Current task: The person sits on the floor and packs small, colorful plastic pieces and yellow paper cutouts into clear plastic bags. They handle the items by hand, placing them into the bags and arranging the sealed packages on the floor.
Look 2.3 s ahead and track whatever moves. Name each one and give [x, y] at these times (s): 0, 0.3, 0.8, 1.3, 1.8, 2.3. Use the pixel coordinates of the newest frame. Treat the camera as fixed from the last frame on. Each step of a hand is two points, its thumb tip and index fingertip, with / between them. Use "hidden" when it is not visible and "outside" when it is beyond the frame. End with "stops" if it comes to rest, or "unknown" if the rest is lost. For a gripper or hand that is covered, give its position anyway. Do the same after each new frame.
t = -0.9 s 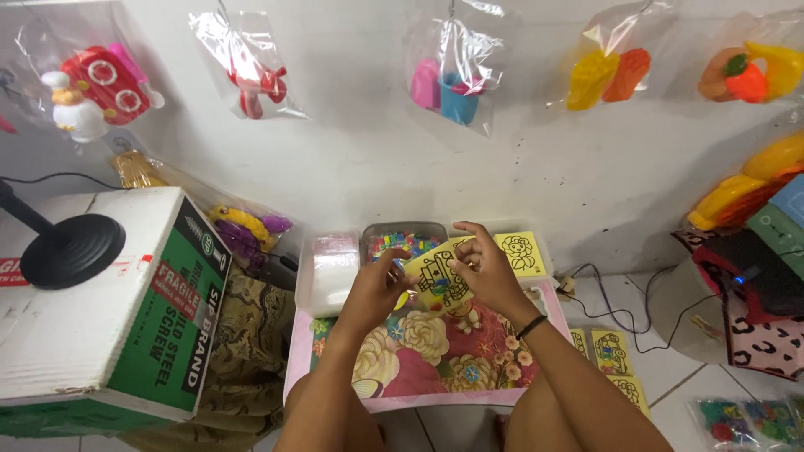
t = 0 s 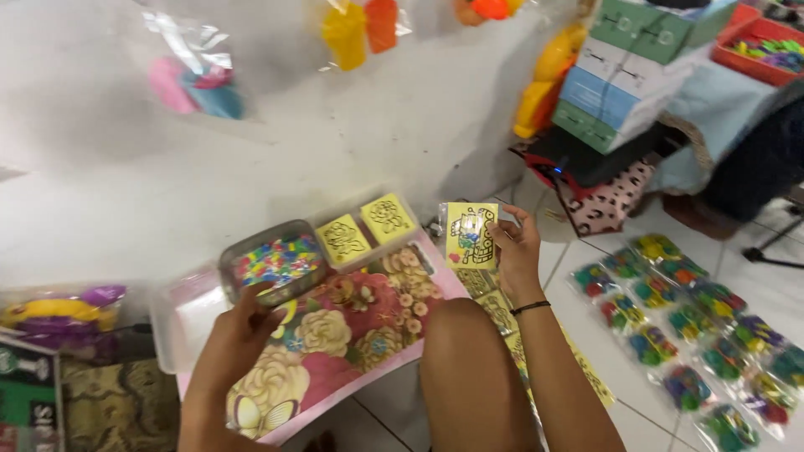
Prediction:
clear bag with yellow castle picture card and colorful pieces: [471, 235] [517, 257] [527, 292] [531, 304] [525, 294] [520, 292]
left hand: [280, 318]/[267, 304] [286, 317]/[274, 290] [298, 317]/[287, 288] [290, 323]/[277, 291] [284, 325]/[271, 291] [290, 321]/[276, 292]
right hand: [493, 228]/[504, 209] [542, 255]/[550, 253] [548, 294]/[547, 281] [547, 312]/[547, 295] [542, 298]/[532, 282] [525, 312]/[514, 297]

